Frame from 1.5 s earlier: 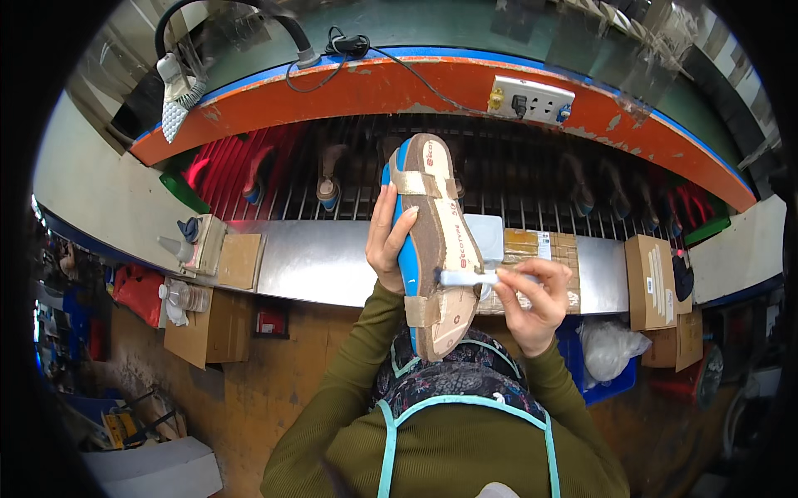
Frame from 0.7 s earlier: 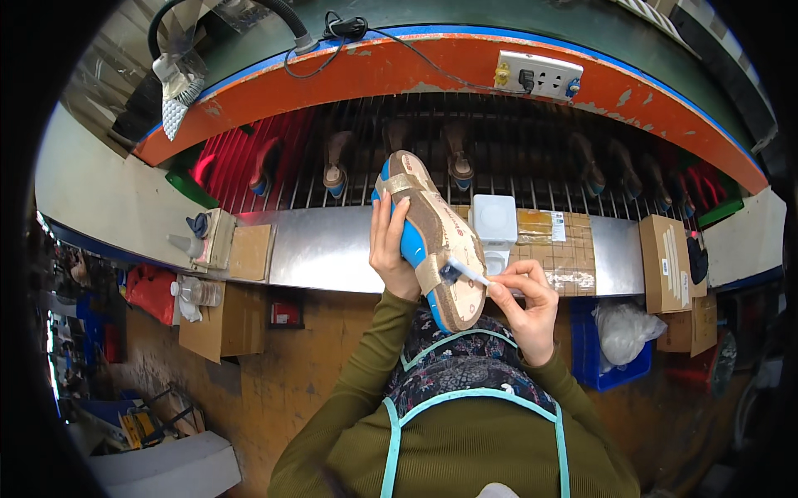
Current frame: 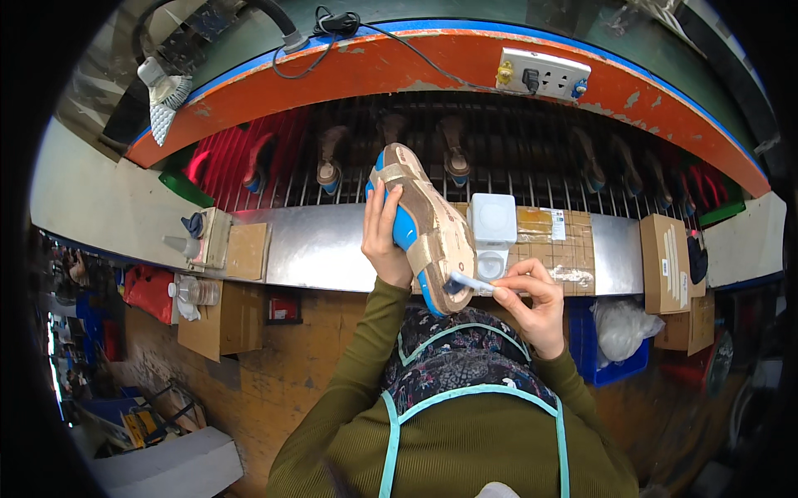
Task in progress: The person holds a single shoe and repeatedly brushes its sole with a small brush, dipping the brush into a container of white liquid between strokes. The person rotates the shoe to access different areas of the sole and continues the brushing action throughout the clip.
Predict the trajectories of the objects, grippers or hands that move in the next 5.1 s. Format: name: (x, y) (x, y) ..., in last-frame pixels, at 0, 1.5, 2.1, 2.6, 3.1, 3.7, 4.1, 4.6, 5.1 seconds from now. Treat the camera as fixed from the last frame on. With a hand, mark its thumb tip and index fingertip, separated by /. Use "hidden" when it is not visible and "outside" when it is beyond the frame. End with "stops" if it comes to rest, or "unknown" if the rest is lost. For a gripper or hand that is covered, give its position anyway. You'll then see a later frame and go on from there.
sandal on bright blue last: (424, 229) (429, 219) (426, 234) (416, 241) (373, 253) (341, 278) (397, 252) (460, 240) (450, 243)
small white brush: (484, 286) (486, 279) (481, 299) (481, 286) (510, 277) (506, 272) (506, 266) (495, 229) (489, 203)
left hand: (422, 217)/(397, 184) (423, 219)/(420, 175) (408, 224)/(424, 186) (403, 229)/(418, 193) (333, 268)/(345, 230) (313, 272)/(345, 233) (351, 238)/(383, 218) (432, 251)/(451, 215) (432, 253)/(443, 212)
right hand: (492, 292)/(494, 282) (493, 289)/(506, 270) (486, 303)/(499, 289) (484, 292)/(494, 279) (518, 283)/(521, 285) (516, 272)/(519, 276) (511, 270)/(515, 267) (505, 241)/(512, 230) (499, 211)/(507, 199)

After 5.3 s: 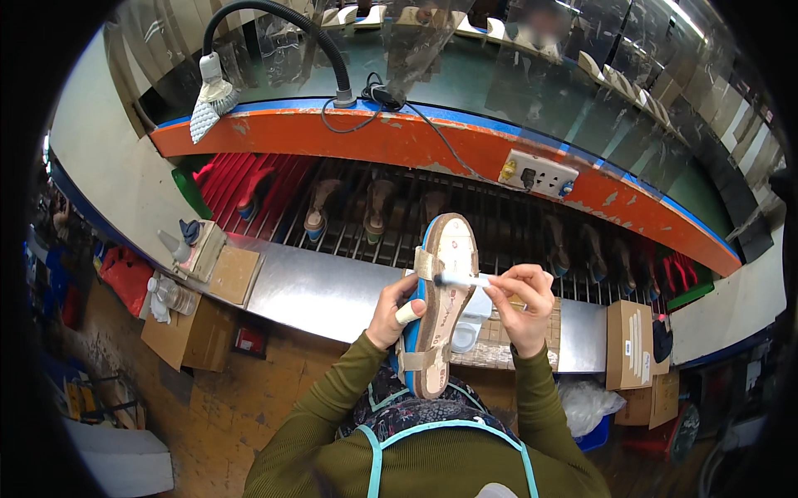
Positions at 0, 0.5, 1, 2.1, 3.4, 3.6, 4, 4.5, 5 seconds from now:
sandal on bright blue last: (436, 304) (437, 307) (436, 309) (436, 292) (399, 279) (400, 276) (385, 266) (391, 269) (396, 269)
small white brush: (476, 281) (477, 288) (473, 285) (480, 266) (446, 328) (457, 322) (452, 336) (455, 326) (456, 347)
left hand: (420, 305)/(433, 276) (418, 291)/(438, 280) (414, 279)/(442, 285) (411, 257)/(444, 254) (369, 254)/(399, 251) (367, 250)/(400, 249) (353, 259)/(372, 240) (360, 253)/(384, 246) (357, 232)/(399, 227)
right hand: (483, 290)/(491, 279) (482, 295)/(491, 284) (482, 293)/(489, 284) (494, 279)/(504, 271) (458, 337)/(463, 325) (465, 330)/(471, 319) (463, 344)/(468, 336) (466, 338)/(474, 326) (465, 349)/(473, 335)

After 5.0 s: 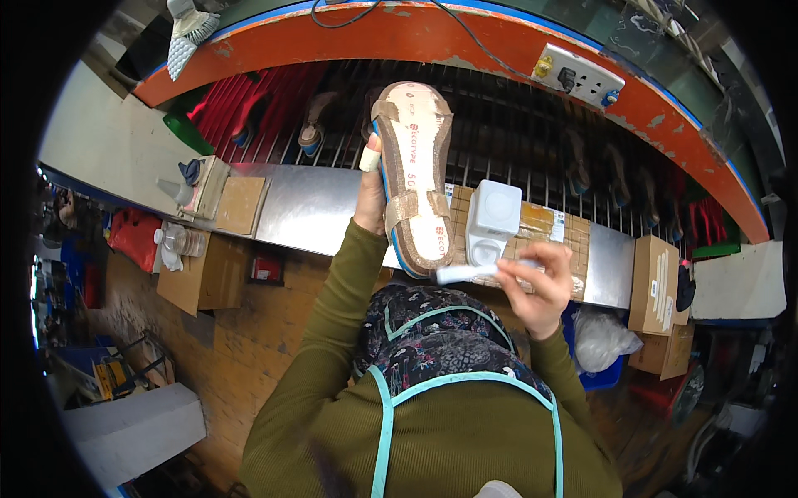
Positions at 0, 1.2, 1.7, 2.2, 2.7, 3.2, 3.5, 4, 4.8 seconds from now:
sandal on bright blue last: (413, 178) (405, 189) (432, 194) (441, 200) (439, 179) (428, 165) (465, 138) (506, 127) (495, 132)
small white brush: (483, 270) (441, 271) (465, 227) (477, 217) (476, 179) (500, 186) (547, 181) hidden hidden
left hand: (364, 137)/(415, 130) (342, 153)/(413, 145) (384, 172)/(430, 163) (400, 175)/(437, 180) (404, 170)/(433, 179) (379, 154)/(412, 152) (413, 149)/(434, 162) (350, 175)/(364, 172) (336, 180)/(342, 177)
right hand: (492, 273)/(502, 257) (455, 275)/(462, 260) (476, 238)/(486, 227) (489, 230)/(497, 220) (485, 191)/(492, 182) (489, 200)/(481, 212) (498, 193)/(516, 195) (507, 146)/(528, 143) (553, 176)/(567, 170)

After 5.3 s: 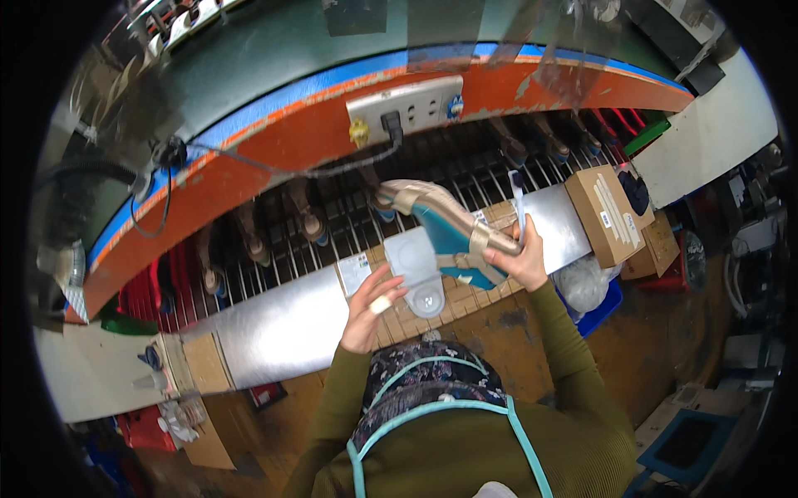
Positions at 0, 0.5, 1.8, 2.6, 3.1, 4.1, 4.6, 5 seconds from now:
sandal on teal last: (451, 234) (373, 347) (285, 416) (380, 344) (361, 360) (357, 366) (354, 363) (349, 358)
small white brush: (519, 207) (412, 287) (446, 294) (384, 286) (373, 280) (402, 327) (383, 304) (394, 326)
left hand: (389, 295)/(387, 264) (410, 378)/(390, 325) (318, 408)/(242, 391) (353, 330)/(318, 305) (358, 331)/(329, 343) (352, 340)/(314, 346) (357, 339)/(325, 345) (343, 337)/(316, 340)
right hand: (483, 254)/(510, 232) (420, 352)/(434, 312) (457, 291)/(461, 295) (400, 297)/(398, 282) (389, 283)/(385, 269) (418, 326)/(414, 315) (403, 305)/(401, 295) (410, 325)/(407, 313)

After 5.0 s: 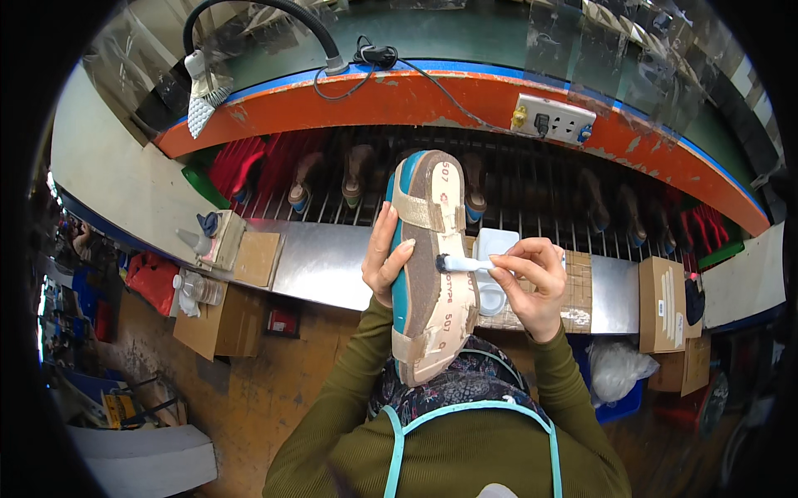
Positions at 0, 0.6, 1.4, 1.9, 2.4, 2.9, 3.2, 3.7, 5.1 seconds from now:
sandal on teal last: (431, 266) (438, 265) (440, 256) (432, 254) (426, 261) (423, 253) (425, 250) (435, 244) (444, 248)
small white brush: (478, 265) (485, 246) (481, 308) (485, 237) (468, 295) (473, 286) (471, 292) (479, 284) (497, 296)
left hand: (429, 258)/(410, 243) (440, 259)/(419, 239) (443, 247)/(420, 223) (441, 244)/(410, 216) (433, 253)/(409, 223) (426, 243)/(403, 214) (430, 242)/(403, 210) (438, 234)/(411, 202) (442, 239)/(440, 202)
right hand: (489, 273)/(494, 258) (499, 258)/(506, 242) (482, 312)/(491, 300) (497, 251)/(501, 241) (477, 304)/(479, 294) (484, 294)/(485, 283) (481, 301)/(482, 291) (484, 304)/(492, 287) (502, 308)/(513, 293)

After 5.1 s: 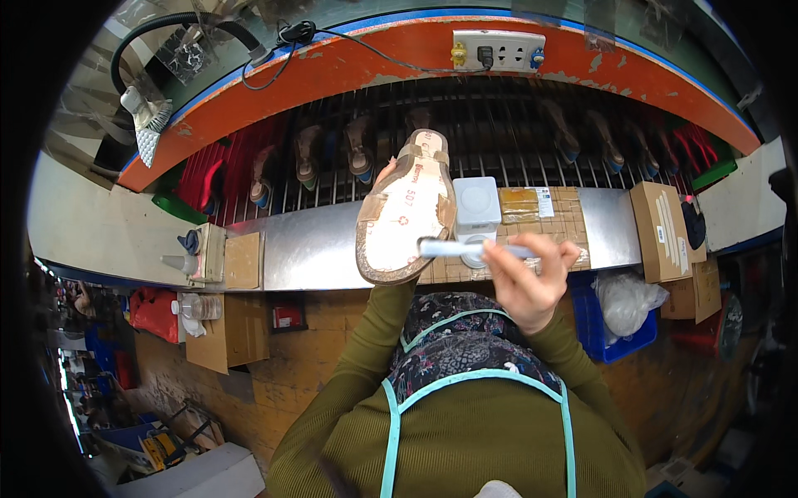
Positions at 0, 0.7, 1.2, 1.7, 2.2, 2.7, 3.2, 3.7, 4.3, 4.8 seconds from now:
sandal on teal last: (408, 209) (392, 219) (381, 216) (358, 233) (299, 256) (334, 238) (422, 213) (428, 223) stops
small white brush: (471, 249) (456, 257) (419, 284) (480, 255) (491, 252) (493, 257) (460, 205) (449, 175) (454, 176) (460, 204)
left hand: (402, 201)/(395, 163) (387, 209)/(388, 174) (389, 209)/(357, 177) (360, 212)/(350, 191) (299, 244)/(332, 200) (290, 243)/(331, 201) (382, 232)/(424, 200) (410, 238)/(425, 205) (398, 212)/(435, 205) (394, 199)/(437, 194)
right hand: (481, 261)/(487, 243) (463, 262)/(468, 247) (432, 280)/(430, 265) (488, 264)/(490, 260) (499, 252)/(500, 254) (500, 257)/(500, 265) (473, 217)/(477, 199) (463, 190)/(466, 174) (469, 187)/(471, 173) (471, 211)/(473, 197)

